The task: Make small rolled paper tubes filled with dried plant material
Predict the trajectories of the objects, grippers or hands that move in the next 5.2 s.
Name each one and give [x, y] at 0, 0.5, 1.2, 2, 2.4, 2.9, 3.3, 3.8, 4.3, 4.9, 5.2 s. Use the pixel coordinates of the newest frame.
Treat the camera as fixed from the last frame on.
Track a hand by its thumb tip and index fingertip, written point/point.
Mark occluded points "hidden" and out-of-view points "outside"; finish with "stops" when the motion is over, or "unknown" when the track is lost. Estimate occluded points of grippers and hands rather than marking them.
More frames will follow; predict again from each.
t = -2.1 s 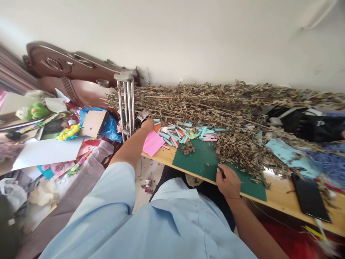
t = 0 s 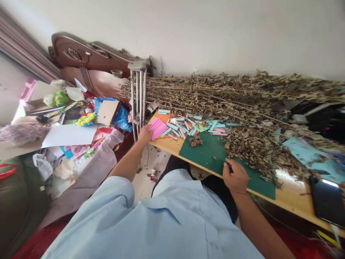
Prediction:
left hand: [152, 130]/[152, 126] [153, 133]/[154, 130] [155, 129]/[155, 126] [158, 135]/[157, 128] [159, 136]/[161, 131] [161, 137]/[162, 133] [187, 148]/[187, 147] [195, 146]/[194, 141] [194, 145]/[195, 143] stops
right hand: [226, 165]/[226, 160] [226, 165]/[226, 160] [226, 165]/[225, 160] [227, 164]/[226, 160] [227, 164]/[225, 159] [227, 164]/[225, 159] [227, 164]/[225, 159] [219, 160]/[219, 155] [211, 153]/[209, 152] [205, 150]/[204, 145] [200, 147]/[201, 138]

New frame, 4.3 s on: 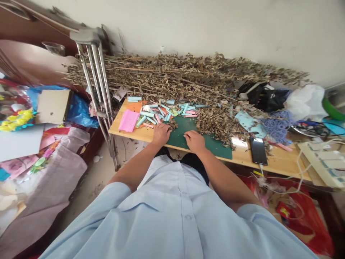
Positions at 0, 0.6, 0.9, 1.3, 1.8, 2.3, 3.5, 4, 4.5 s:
left hand: [170, 131]/[171, 129] [170, 131]/[171, 129] [170, 132]/[171, 130] [171, 132]/[171, 129] [174, 134]/[176, 128] [174, 132]/[176, 131] [174, 133]/[175, 132] [175, 134]/[176, 134] [184, 146]/[184, 146]
right hand: [186, 135]/[184, 135] [181, 133]/[179, 129] [176, 132]/[175, 123] [175, 130]/[172, 128] [179, 132]/[177, 128] [178, 132]/[176, 128] [180, 135]/[179, 134] [191, 136]/[190, 137] [191, 140]/[189, 140]

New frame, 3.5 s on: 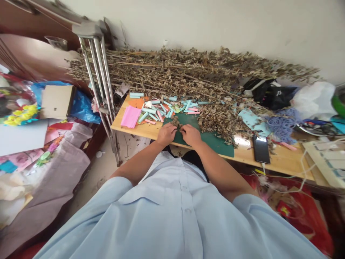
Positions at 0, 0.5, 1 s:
left hand: [175, 130]/[177, 129] [177, 131]/[177, 131] [186, 143]/[186, 142]
right hand: [182, 132]/[180, 131] [193, 133]/[192, 133] [193, 137]/[190, 137]

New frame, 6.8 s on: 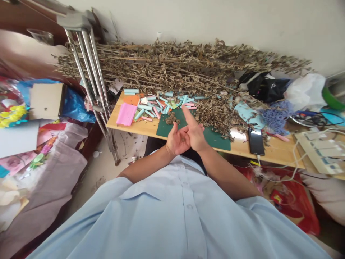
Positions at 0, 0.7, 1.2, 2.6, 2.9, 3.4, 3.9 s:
small wad of dried leaves: hidden hidden hidden [177, 128] [178, 129] [179, 129] [187, 128]
left hand: [176, 121]/[196, 123] [174, 123]/[192, 127] [167, 125]/[172, 128] [179, 128]/[177, 125] [180, 128]/[178, 127] [179, 128]/[178, 127] [175, 131]/[178, 128]
right hand: [178, 131]/[178, 110] [181, 142]/[177, 141] [186, 127]/[184, 126] [179, 128]/[177, 128] [180, 129]/[178, 129] [181, 128]/[180, 127] [187, 126]/[187, 126]

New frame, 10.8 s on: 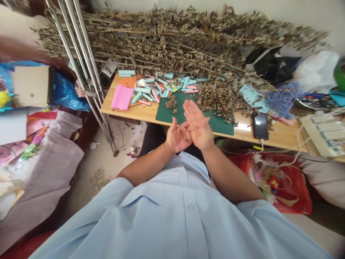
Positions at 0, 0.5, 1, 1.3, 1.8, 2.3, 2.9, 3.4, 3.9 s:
small wad of dried leaves: hidden [181, 134] [191, 113] [186, 111] [185, 111] [185, 111] hidden hidden hidden
left hand: [176, 117]/[197, 117] [173, 117]/[195, 117] [168, 120]/[182, 123] [164, 125]/[172, 129] [166, 129]/[168, 129] [177, 116]/[179, 113] [178, 114]/[179, 111] [179, 117]/[181, 112] [178, 118]/[181, 116]
right hand: [182, 132]/[188, 106] [185, 138]/[180, 132] [190, 118]/[190, 107] [188, 113]/[189, 103] [186, 128]/[182, 121] [185, 125]/[181, 123] [180, 114]/[179, 111] [181, 115]/[180, 115] [181, 117]/[180, 117]

